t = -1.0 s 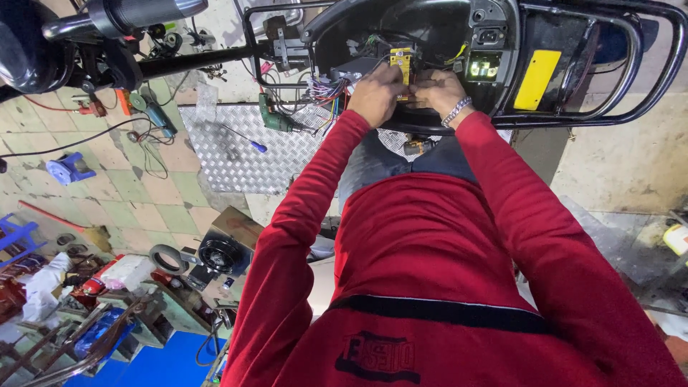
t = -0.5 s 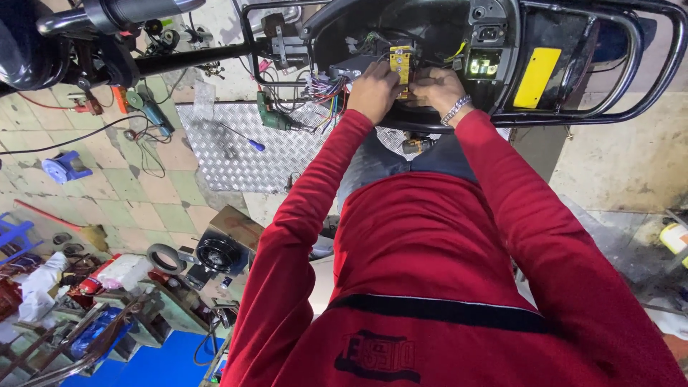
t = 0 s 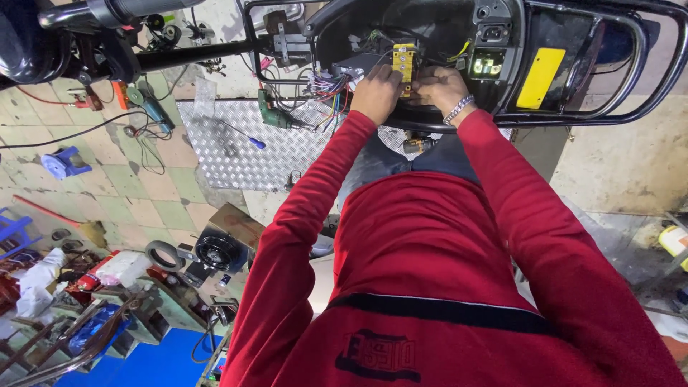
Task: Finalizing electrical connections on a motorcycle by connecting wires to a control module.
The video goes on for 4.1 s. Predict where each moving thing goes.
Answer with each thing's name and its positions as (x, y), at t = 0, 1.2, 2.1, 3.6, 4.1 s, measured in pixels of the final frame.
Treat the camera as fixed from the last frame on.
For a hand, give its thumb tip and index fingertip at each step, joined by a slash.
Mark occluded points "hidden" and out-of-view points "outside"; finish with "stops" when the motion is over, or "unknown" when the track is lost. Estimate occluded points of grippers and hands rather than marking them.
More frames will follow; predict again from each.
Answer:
right hand: (410, 86)/(415, 78) (409, 87)/(414, 77) (410, 85)/(415, 77) (415, 83)/(421, 75) (426, 85)/(420, 76)

